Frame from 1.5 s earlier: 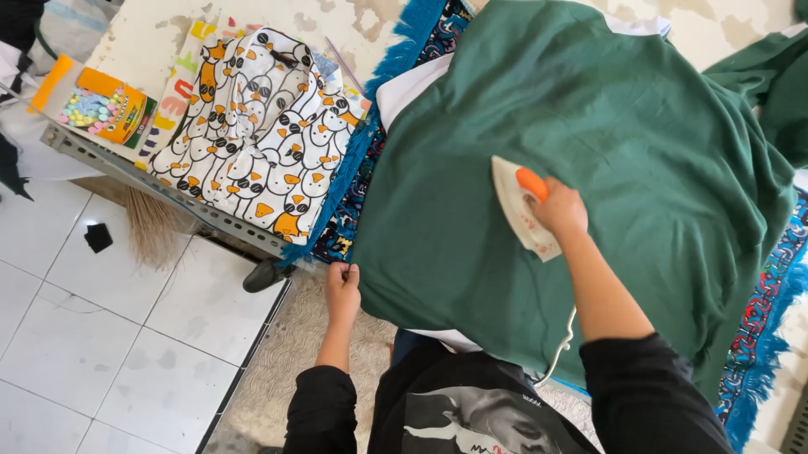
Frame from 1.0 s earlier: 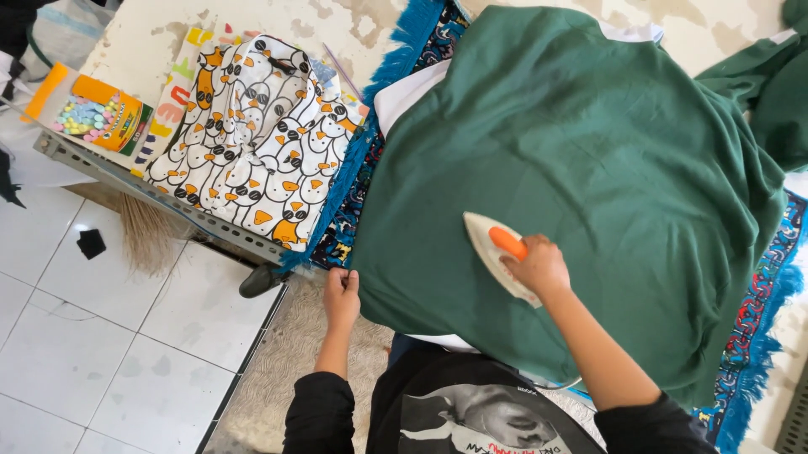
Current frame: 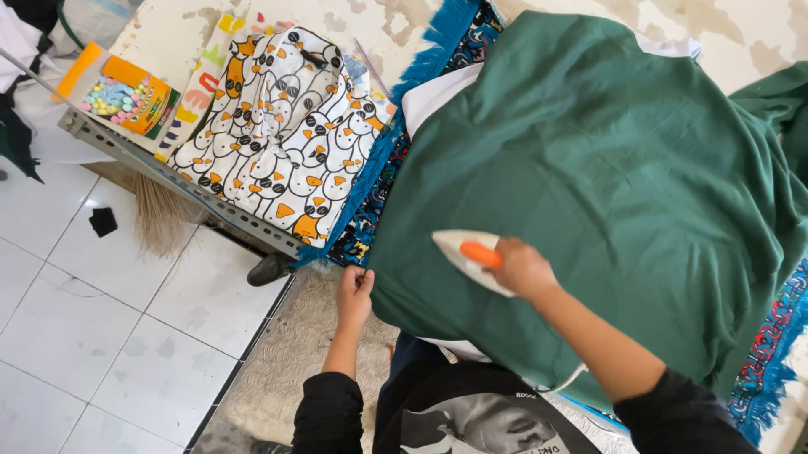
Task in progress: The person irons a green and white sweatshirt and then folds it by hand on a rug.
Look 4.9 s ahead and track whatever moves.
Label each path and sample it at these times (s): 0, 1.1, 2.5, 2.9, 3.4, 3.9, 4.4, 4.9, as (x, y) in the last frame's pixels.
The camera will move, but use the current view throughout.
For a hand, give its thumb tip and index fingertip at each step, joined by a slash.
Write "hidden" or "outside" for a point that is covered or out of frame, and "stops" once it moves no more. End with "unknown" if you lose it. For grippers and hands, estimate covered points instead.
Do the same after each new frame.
white and orange iron: (477, 260) (441, 284) (684, 267) (646, 390) (718, 361) (694, 378) (636, 419) outside
green and white sweatshirt: (587, 208) (596, 215) (598, 231) stops
left hand: (371, 271)/(367, 274) (366, 269)/(365, 275) (541, 342)/(542, 309) (539, 343)/(536, 306) (539, 342)/(537, 306) (548, 386)/(563, 344) (493, 358)/(522, 341) (494, 356)/(523, 335)
right hand: (487, 273)/(501, 256) (443, 304)/(454, 284) (667, 267)/(691, 256) (640, 408)/(644, 393) (703, 360)/(718, 352) (678, 375)/(688, 369) (628, 431)/(634, 423) outside

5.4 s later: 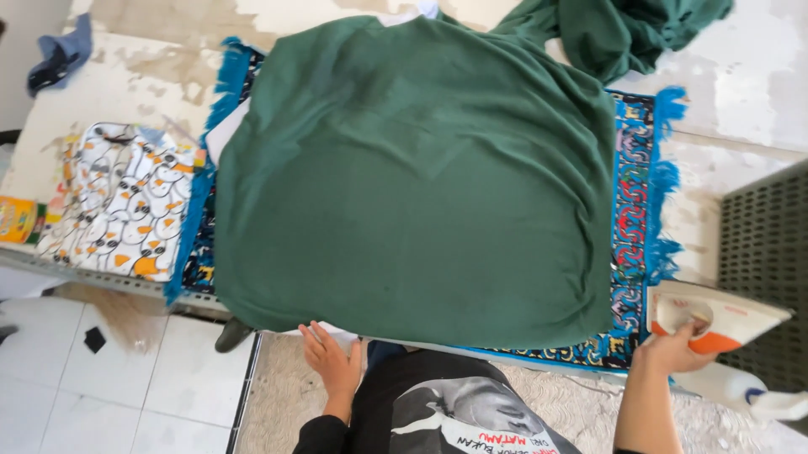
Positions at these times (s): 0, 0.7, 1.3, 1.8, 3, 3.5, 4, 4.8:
white and orange iron: (711, 320) (705, 336) stops
green and white sweatshirt: (417, 183) (429, 189) (420, 190) (426, 199) (426, 184) (420, 162) (432, 141) (429, 137)
left hand: (355, 339)/(311, 322) (341, 327)/(346, 318) (258, 375)/(261, 352) (244, 392)/(245, 366) (230, 340)/(229, 326) (219, 260)/(218, 257) (278, 72)/(269, 86) (342, 151)/(338, 142)
right hand: (693, 319)/(721, 329) (606, 340)/(632, 371) (582, 332)/(606, 344) (582, 335)/(624, 345) (534, 353)/(547, 316) (607, 311)/(601, 310) (604, 198)/(600, 200) (594, 217)/(630, 205)

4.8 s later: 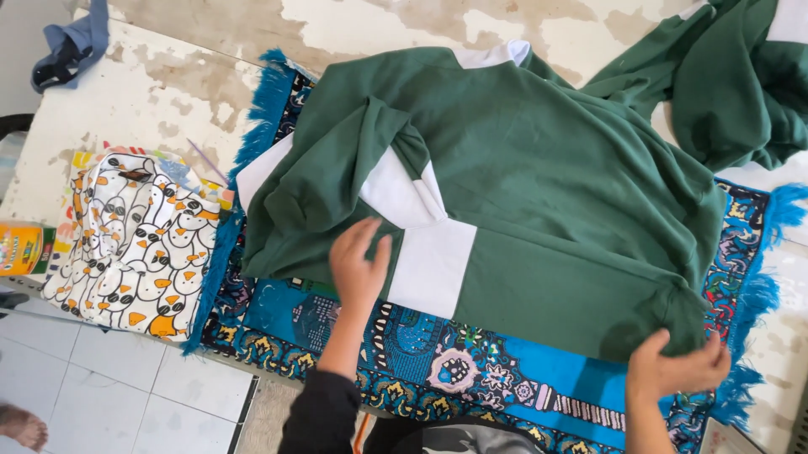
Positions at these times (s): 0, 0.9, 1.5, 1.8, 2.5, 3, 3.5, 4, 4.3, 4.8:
green and white sweatshirt: (480, 195) (480, 234) (461, 253) (461, 253) (461, 253) (461, 253) (461, 253) (457, 260) (459, 264) (445, 269)
left hand: (385, 236)/(381, 222) (203, 273)/(169, 315) (259, 321)/(246, 306) (396, 361)/(396, 330) (460, 395)/(471, 367) (405, 398)/(397, 368) (298, 386)/(281, 371) (227, 324)/(211, 314) (227, 317)/(229, 315) (213, 332)/(216, 318)
right hand: (665, 335)/(715, 336) (706, 399)/(717, 400) (592, 398)/(646, 404) (493, 384)/(503, 353) (468, 402)/(483, 372) (475, 392)/(477, 385) (469, 413)/(468, 418) (351, 341)/(357, 329) (350, 348)/(350, 343) (329, 364)/(331, 362)

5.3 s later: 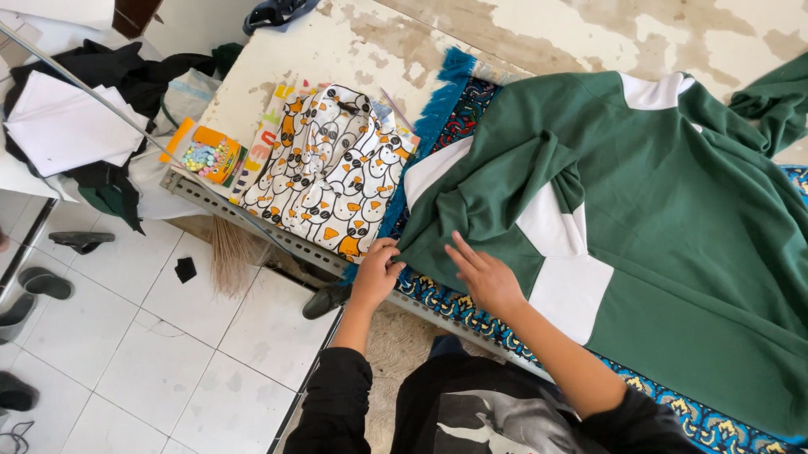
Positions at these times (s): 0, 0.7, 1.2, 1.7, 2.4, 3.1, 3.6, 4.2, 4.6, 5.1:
green and white sweatshirt: (619, 240) (624, 241) (624, 234) (610, 228) (616, 228) (616, 228) (616, 228) (609, 220) (611, 221) (635, 232)
left hand: (402, 262)/(400, 255) (415, 247)/(404, 247) (410, 252)/(396, 254) (409, 250)/(395, 253) (461, 250)/(457, 225) (474, 241)/(445, 216) (452, 251)/(436, 227) (407, 263)/(394, 253) (398, 250)/(392, 259) (502, 287)/(503, 259)
right hand: (461, 271)/(443, 248) (476, 212)/(453, 187) (484, 227)/(484, 205) (655, 123)/(711, 88) (620, 294)/(640, 276) (583, 246)/(613, 218) (528, 244)/(526, 215) (507, 194)/(508, 184) (512, 192)/(518, 182) (533, 320)/(535, 288)

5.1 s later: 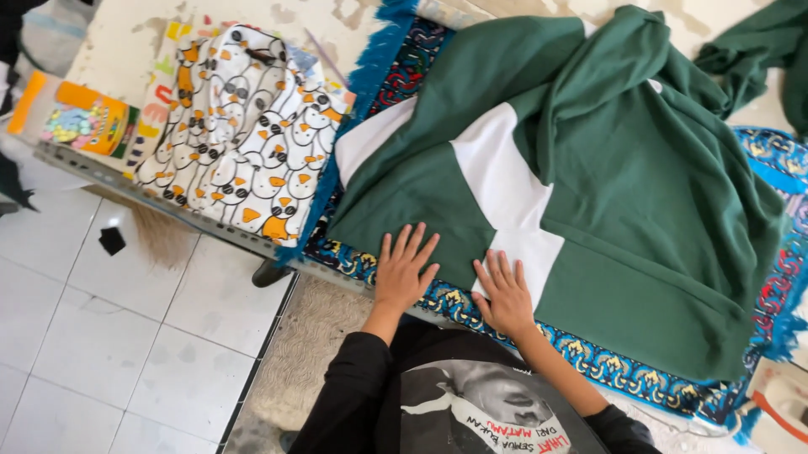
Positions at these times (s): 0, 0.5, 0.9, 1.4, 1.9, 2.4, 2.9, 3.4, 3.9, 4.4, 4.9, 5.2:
left hand: (438, 264)/(439, 234) (433, 263)/(436, 232) (572, 303)/(589, 280) (559, 301)/(573, 277) (414, 268)/(394, 245) (517, 312)/(522, 287) (433, 271)/(422, 250) (408, 243)/(363, 222) (539, 333)/(545, 302) (543, 334)/(550, 306) (546, 336)/(555, 312) (560, 339)/(578, 315)
right hand: (471, 294)/(474, 261) (663, 341)/(690, 330) (603, 317)/(614, 289) (681, 309)/(701, 285) (692, 315)/(713, 291) (608, 353)/(614, 322) (674, 350)/(690, 329) (674, 352)/(693, 330) (729, 418)/(762, 432) outside outside (685, 438)/(687, 426)

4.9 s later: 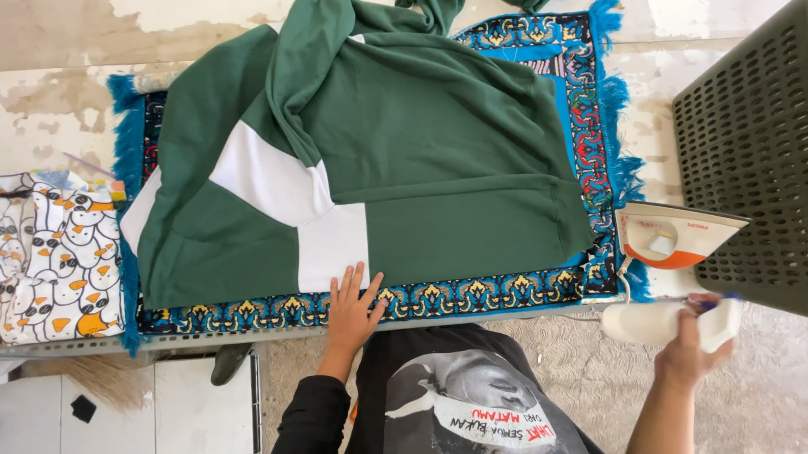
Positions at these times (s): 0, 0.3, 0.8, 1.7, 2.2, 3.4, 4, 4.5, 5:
white spray bottle: (663, 323) (535, 358) (458, 374) (307, 345) (285, 351) (444, 380) (487, 395) (629, 360) (708, 280)
left hand: (385, 300)/(382, 274) (402, 297)/(403, 266) (336, 308)/(335, 277) (174, 302)/(149, 301) (159, 301)/(164, 304) (322, 322)/(326, 290) (380, 309)/(384, 275) (387, 310)/(389, 276) (383, 310)/(377, 276)
right hand: (685, 310)/(704, 301) (521, 333)/(528, 321) (446, 366)/(449, 362) (296, 348)/(298, 335) (278, 352)/(279, 343) (443, 357)/(449, 358) (466, 373)/(474, 375) (631, 345)/(660, 339) (721, 271)/(759, 282)

